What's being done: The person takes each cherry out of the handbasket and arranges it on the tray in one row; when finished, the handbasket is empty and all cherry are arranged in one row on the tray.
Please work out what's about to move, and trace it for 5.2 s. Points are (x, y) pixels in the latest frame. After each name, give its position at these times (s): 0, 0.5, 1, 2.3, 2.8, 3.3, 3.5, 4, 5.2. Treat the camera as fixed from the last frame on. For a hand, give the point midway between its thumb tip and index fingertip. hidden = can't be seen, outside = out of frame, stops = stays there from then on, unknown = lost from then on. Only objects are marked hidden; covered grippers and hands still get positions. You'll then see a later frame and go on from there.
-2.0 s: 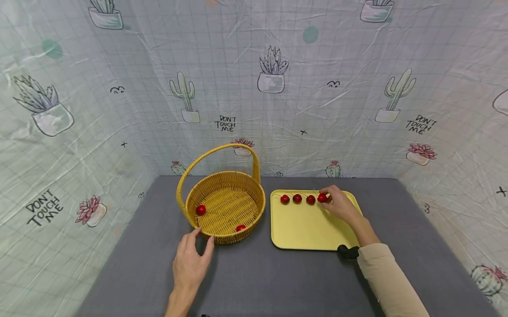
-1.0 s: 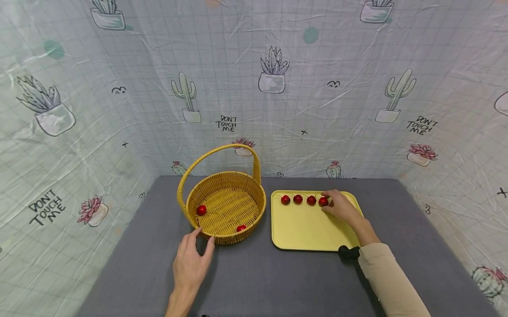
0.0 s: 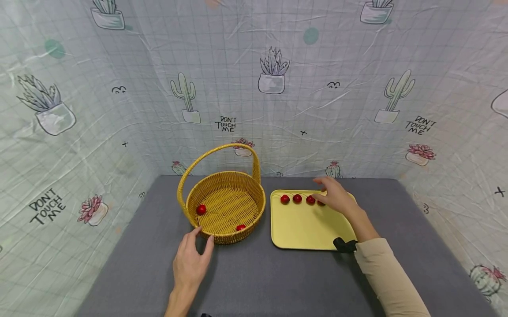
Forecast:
red cherry: (240, 227) (240, 227) (240, 227) (240, 227) hidden hidden hidden (236, 220) (244, 203)
right hand: (311, 189) (292, 184) (270, 186) (232, 212) (231, 220) (233, 226) (233, 227) (233, 223) (240, 205)

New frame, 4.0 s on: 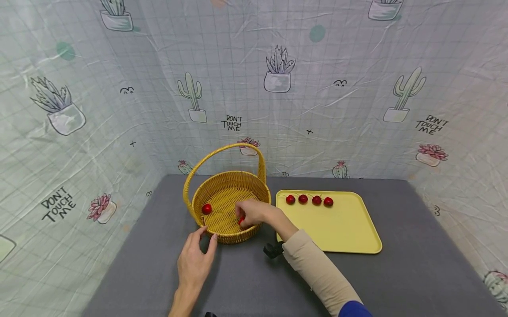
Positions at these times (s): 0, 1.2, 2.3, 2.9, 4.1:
red cherry: (241, 219) (249, 203) (295, 188) (320, 190) (340, 198)
right hand: (238, 222) (245, 205) (290, 190) (316, 191) (338, 198)

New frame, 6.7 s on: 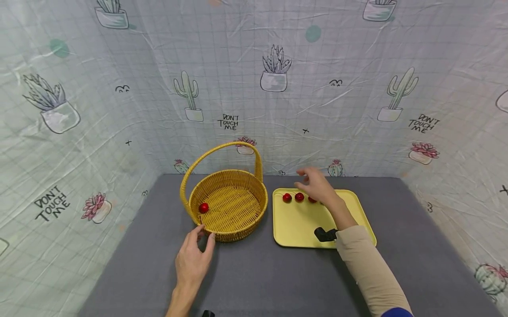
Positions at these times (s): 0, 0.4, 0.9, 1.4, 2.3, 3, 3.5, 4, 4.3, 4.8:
red cherry: (203, 208) (203, 208) (203, 208) (203, 208) (203, 208) (203, 208) (203, 208) (204, 210) (204, 205) (207, 199)
right hand: (294, 179) (280, 178) (262, 176) (245, 177) (217, 180) (202, 200) (202, 210) (201, 213) (202, 208) (202, 204)

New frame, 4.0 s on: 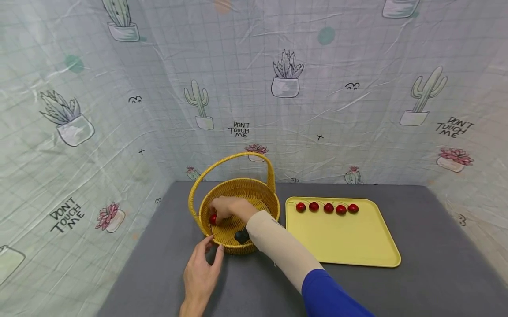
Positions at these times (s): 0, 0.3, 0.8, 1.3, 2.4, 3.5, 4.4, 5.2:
red cherry: (214, 219) (214, 214) (217, 208) (230, 199) (257, 196) (324, 195) (363, 200) hidden
right hand: (212, 221) (212, 216) (212, 212) (225, 204) (253, 198) (318, 197) (358, 200) unknown

